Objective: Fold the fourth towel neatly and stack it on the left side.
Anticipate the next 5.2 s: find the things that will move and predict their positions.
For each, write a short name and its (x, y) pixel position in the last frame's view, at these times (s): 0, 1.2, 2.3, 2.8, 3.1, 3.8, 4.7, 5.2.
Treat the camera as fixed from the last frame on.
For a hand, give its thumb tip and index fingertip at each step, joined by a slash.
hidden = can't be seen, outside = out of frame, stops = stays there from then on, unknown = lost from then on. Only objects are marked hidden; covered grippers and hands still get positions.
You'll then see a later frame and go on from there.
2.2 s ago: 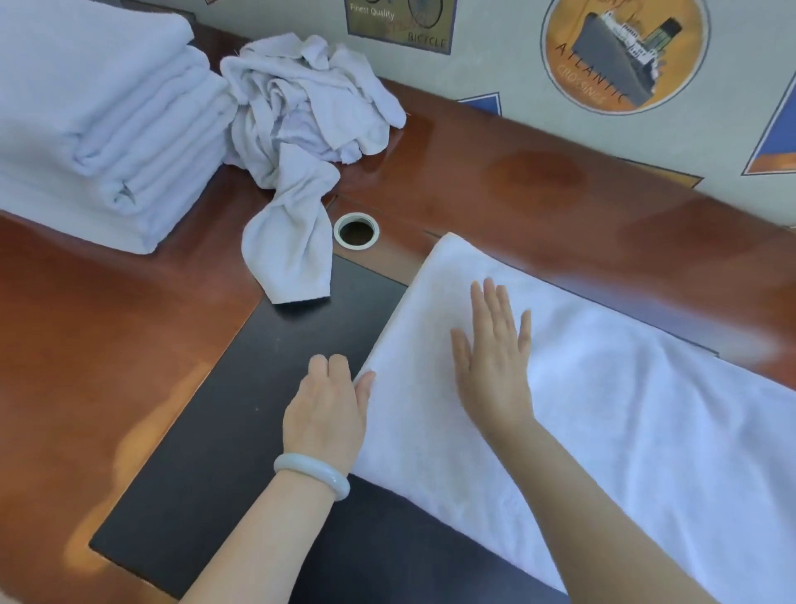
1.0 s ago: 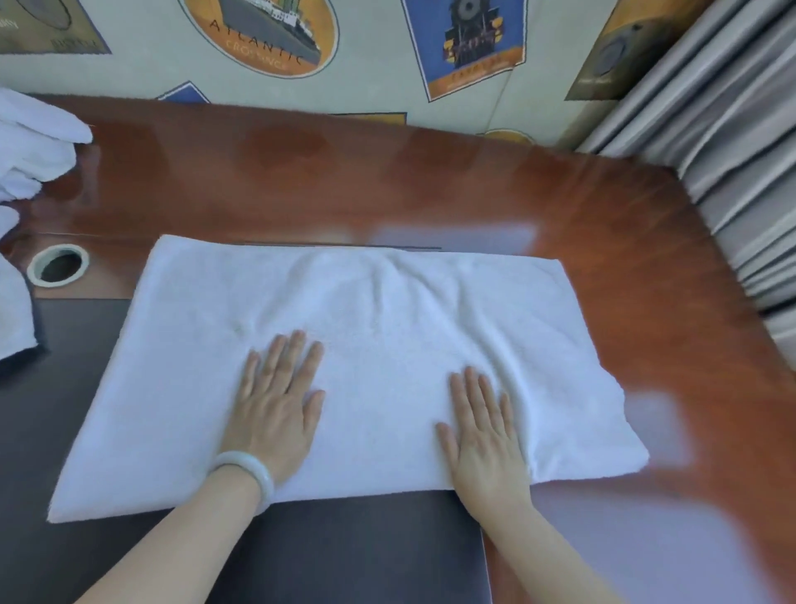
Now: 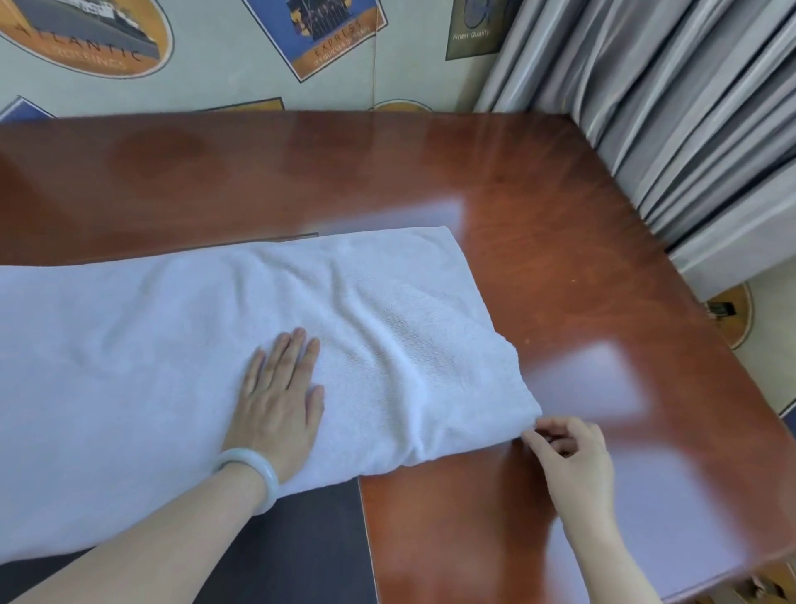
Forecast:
white towel: (224, 380) (242, 379) (239, 363) (240, 366) (239, 357) (257, 342) (267, 348) (257, 338)
left hand: (313, 385)/(308, 342) (312, 384)/(309, 342) (315, 393)/(312, 347) (250, 304)/(232, 277) (251, 310)/(235, 287) (252, 316)/(233, 297) (252, 315)/(237, 297) (264, 311)/(262, 289)
right hand: (526, 431)/(536, 429) (489, 343)/(509, 357) (368, 360)/(389, 365) (392, 332)/(403, 307) (416, 322)/(424, 316) (447, 272)/(425, 244) (453, 224)/(462, 229) (346, 273)/(346, 243)

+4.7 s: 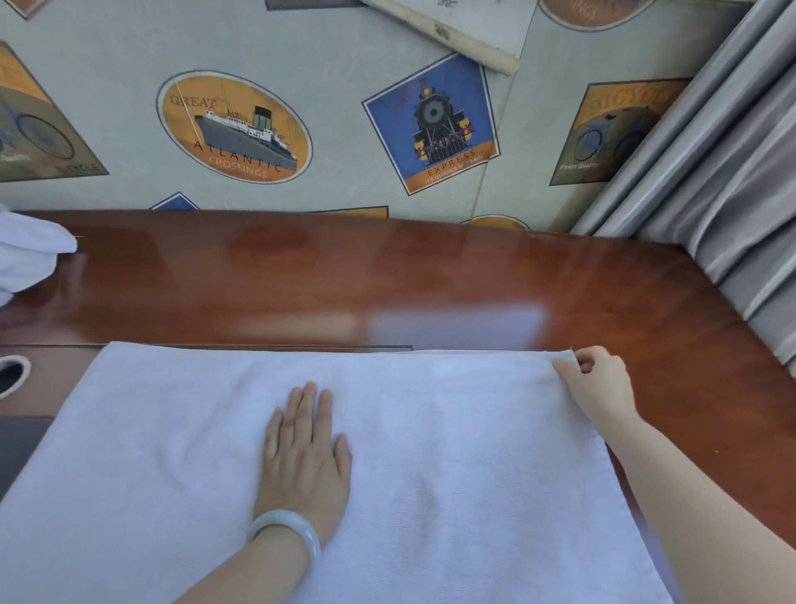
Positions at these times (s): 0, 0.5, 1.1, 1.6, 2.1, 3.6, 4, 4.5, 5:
white towel: (342, 473) (336, 463) (322, 478) (326, 478) (299, 473) (291, 486) (297, 518) (275, 517) (283, 512)
left hand: (337, 438)/(321, 407) (350, 434)/(348, 402) (255, 414)/(251, 365) (105, 378)/(94, 350) (84, 357)/(63, 362) (93, 456)/(91, 406) (77, 559)/(82, 486) (161, 530)/(168, 469) (337, 486)/(333, 422)
right hand: (560, 357)/(569, 362) (442, 403)/(444, 367) (343, 429)/(357, 388) (289, 428)/(304, 380) (195, 428)/(221, 375) (283, 442)/(316, 403) (231, 562)/(267, 491) (289, 532)/(309, 462) (508, 519)/(547, 471)

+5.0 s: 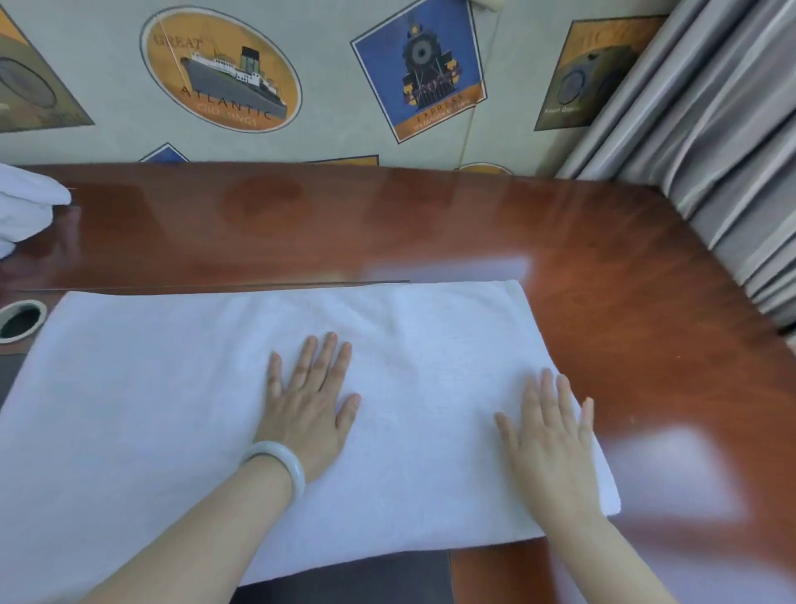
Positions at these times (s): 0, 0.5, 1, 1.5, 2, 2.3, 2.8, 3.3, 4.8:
white towel: (305, 417) (306, 415) (300, 414) (296, 419) (290, 410) (311, 407) (315, 404) (305, 401) (314, 394)
left hand: (351, 395)/(342, 345) (351, 393)/(343, 342) (351, 394)/(341, 347) (352, 388)/(342, 340) (434, 374)/(407, 324) (437, 377)/(405, 325) (434, 377)/(400, 324) (433, 377)/(401, 326) (361, 319)/(345, 285)
right hand: (502, 409)/(534, 374) (488, 306)/(503, 281) (502, 321)/(522, 291) (572, 420)/(594, 389) (549, 439)/(567, 403) (519, 335)/(528, 338) (520, 307)/(520, 321) (550, 332)/(534, 340) (479, 324)/(488, 288)

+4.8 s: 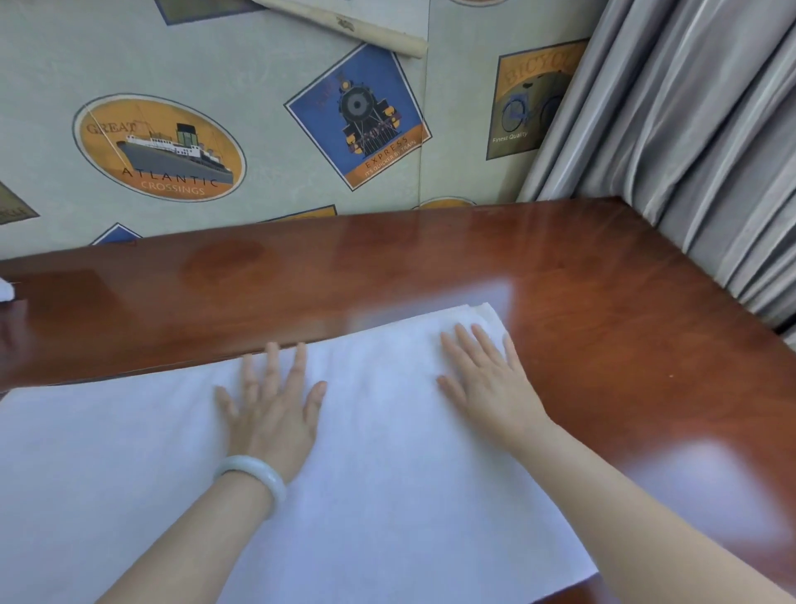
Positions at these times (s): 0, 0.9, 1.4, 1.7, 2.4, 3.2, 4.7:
white towel: (267, 479) (282, 470) (300, 447) (292, 511) (169, 541) (151, 538) (143, 563)
left hand: (313, 384)/(297, 347) (526, 390)/(496, 367) (493, 377)/(484, 354) (436, 348)/(440, 335) (223, 413)/(235, 347) (271, 469)/(262, 412) (281, 507)/(273, 442)
right hand: (446, 371)/(453, 328) (578, 501)/(604, 499) (588, 519)/(632, 546) (466, 545)/(485, 542) outside/(191, 560) (387, 547)/(370, 467) (336, 532)/(344, 460)

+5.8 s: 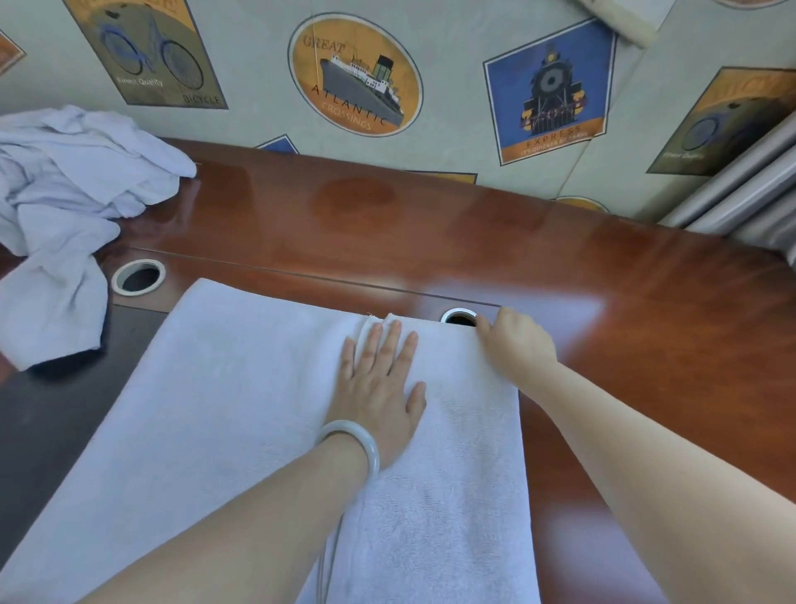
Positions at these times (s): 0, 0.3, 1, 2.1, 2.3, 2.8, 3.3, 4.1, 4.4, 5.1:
white towel: (311, 448) (314, 443) (320, 474) (311, 472) (318, 471) (397, 504) (419, 492) (353, 573) (359, 563) (368, 559)
left hand: (418, 379)/(409, 328) (414, 379)/(403, 326) (326, 369)/(348, 331) (118, 427)/(100, 437) (128, 423)/(126, 434) (449, 453)/(442, 440) (460, 424)/(517, 433) (224, 467)/(210, 464) (222, 421)/(202, 446) (304, 444)/(299, 407)
right hand: (489, 314)/(504, 333) (501, 319)/(514, 322) (370, 469)/(393, 412) (287, 544)/(338, 482) (318, 497)/(340, 450) (505, 459)/(471, 455) (493, 513)/(506, 532) (491, 467)/(498, 455) (517, 438)/(514, 459) (503, 428)/(485, 436)

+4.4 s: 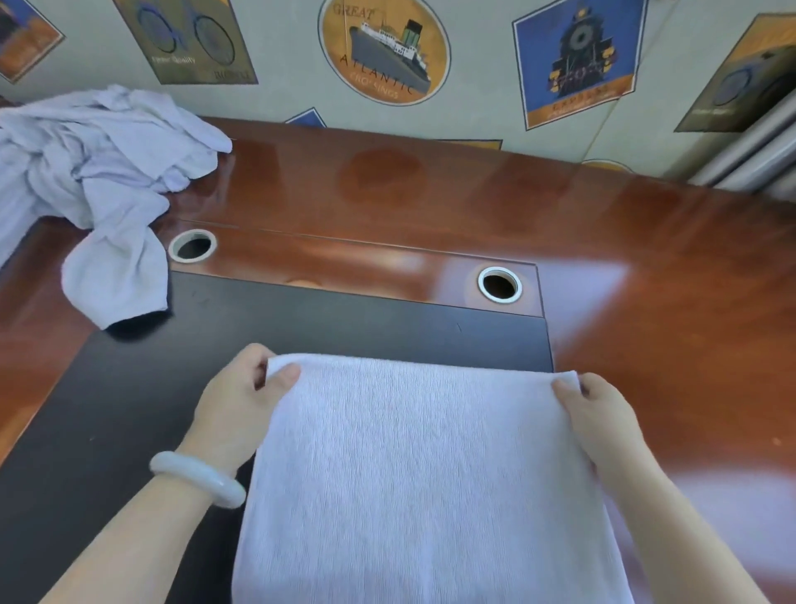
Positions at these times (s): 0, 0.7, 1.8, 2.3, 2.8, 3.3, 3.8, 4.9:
white towel: (425, 486) (431, 485) (416, 403) (417, 404) (424, 412) (435, 408) (419, 410) (409, 409)
left hand: (293, 365)/(279, 385) (368, 384)/(358, 354) (552, 429)/(563, 372) (548, 426)/(559, 371) (333, 338)/(331, 298) (250, 424)/(258, 435) (268, 449)/(262, 414) (421, 460)/(431, 391)
right hand: (561, 379)/(558, 399) (547, 372)/(529, 380) (566, 456)/(572, 492) (589, 474)/(598, 515) (510, 364)/(520, 331) (324, 331)/(320, 295) (326, 333)/(321, 301) (442, 375)/(433, 336)

